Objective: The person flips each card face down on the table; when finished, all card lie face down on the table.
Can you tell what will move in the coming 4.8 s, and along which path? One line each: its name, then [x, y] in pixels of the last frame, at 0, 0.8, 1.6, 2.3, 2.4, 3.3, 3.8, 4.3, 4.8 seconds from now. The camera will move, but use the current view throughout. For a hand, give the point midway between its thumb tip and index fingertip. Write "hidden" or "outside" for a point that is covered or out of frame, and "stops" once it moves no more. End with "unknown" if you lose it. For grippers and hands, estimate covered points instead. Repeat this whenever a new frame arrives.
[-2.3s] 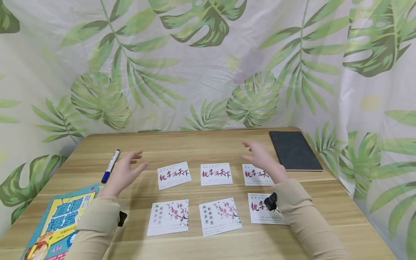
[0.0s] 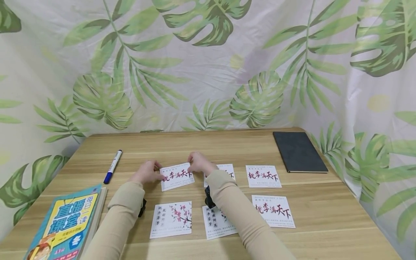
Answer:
white card with red calligraphy: [177, 176] [175, 174] [172, 168] [172, 169] [174, 169] [175, 174] [173, 179] stops
left hand: [156, 173] [153, 165] [155, 159] [164, 162] [164, 163] [159, 174] [155, 176] [156, 176] [165, 160]
right hand: [182, 166] [180, 167] [170, 161] [164, 156] [165, 156] [179, 164] [179, 172] [179, 174] [200, 162]

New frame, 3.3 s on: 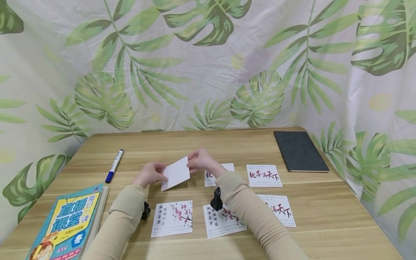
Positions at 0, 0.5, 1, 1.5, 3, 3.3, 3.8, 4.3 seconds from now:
left hand: [160, 174] [157, 175] [157, 175] [166, 160] [201, 167] [201, 168] [201, 168] [198, 166]
right hand: [180, 163] [180, 171] [180, 174] [200, 161] [225, 164] [224, 166] stops

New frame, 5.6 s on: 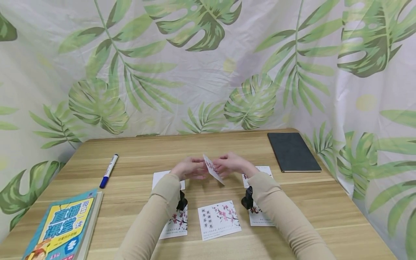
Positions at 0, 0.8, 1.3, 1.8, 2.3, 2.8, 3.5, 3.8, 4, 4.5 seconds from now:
white card with red calligraphy: [213, 169] [211, 170] [212, 171] [214, 177] stops
left hand: [200, 163] [201, 163] [197, 170] [194, 173] [195, 173] [205, 165] [232, 168] [236, 170] stops
right hand: [206, 162] [203, 158] [213, 162] [218, 167] [217, 172] [232, 163] [259, 167] [260, 169] stops

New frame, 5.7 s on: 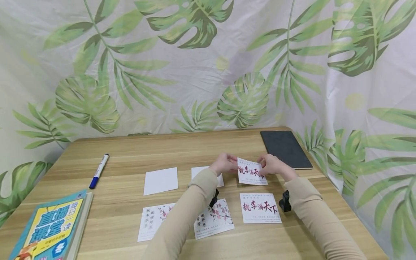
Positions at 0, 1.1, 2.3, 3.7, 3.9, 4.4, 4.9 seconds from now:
left hand: [231, 165] [238, 162] [232, 173] [233, 198] [236, 203] stops
right hand: [249, 167] [239, 155] [254, 166] [265, 198] [262, 199] [260, 200] [263, 203]

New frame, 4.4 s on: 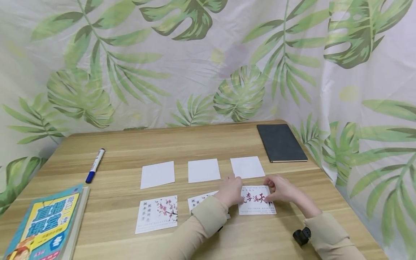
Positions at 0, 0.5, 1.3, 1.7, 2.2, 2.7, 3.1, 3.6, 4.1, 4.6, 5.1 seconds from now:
white card with red calligraphy: [256, 200] [258, 204] [265, 199] [272, 196] [268, 194] [259, 197] [257, 195] [258, 200] stops
left hand: [233, 196] [235, 195] [240, 197] [252, 193] [251, 183] [248, 181] [239, 188] [234, 195] [241, 198] [232, 193] [195, 183]
right hand: [256, 192] [258, 196] [261, 188] [261, 177] [257, 181] [250, 188] [251, 192] [255, 197] [256, 197] [257, 195] [244, 188]

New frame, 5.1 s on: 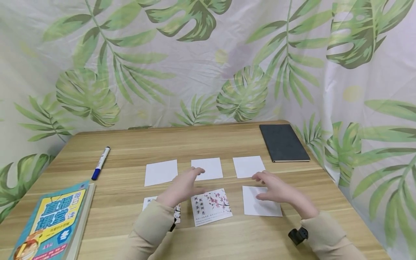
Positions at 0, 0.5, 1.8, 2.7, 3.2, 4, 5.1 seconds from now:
white card with pink blossoms: [211, 207] [211, 207] [212, 206] [212, 199] [215, 194] [210, 194] [207, 201]
left hand: [198, 181] [187, 191] [191, 201] [191, 198] [198, 194] [199, 176] [187, 193]
right hand: [246, 187] [226, 189] [213, 195] [214, 187] [213, 176] [203, 187] [210, 194]

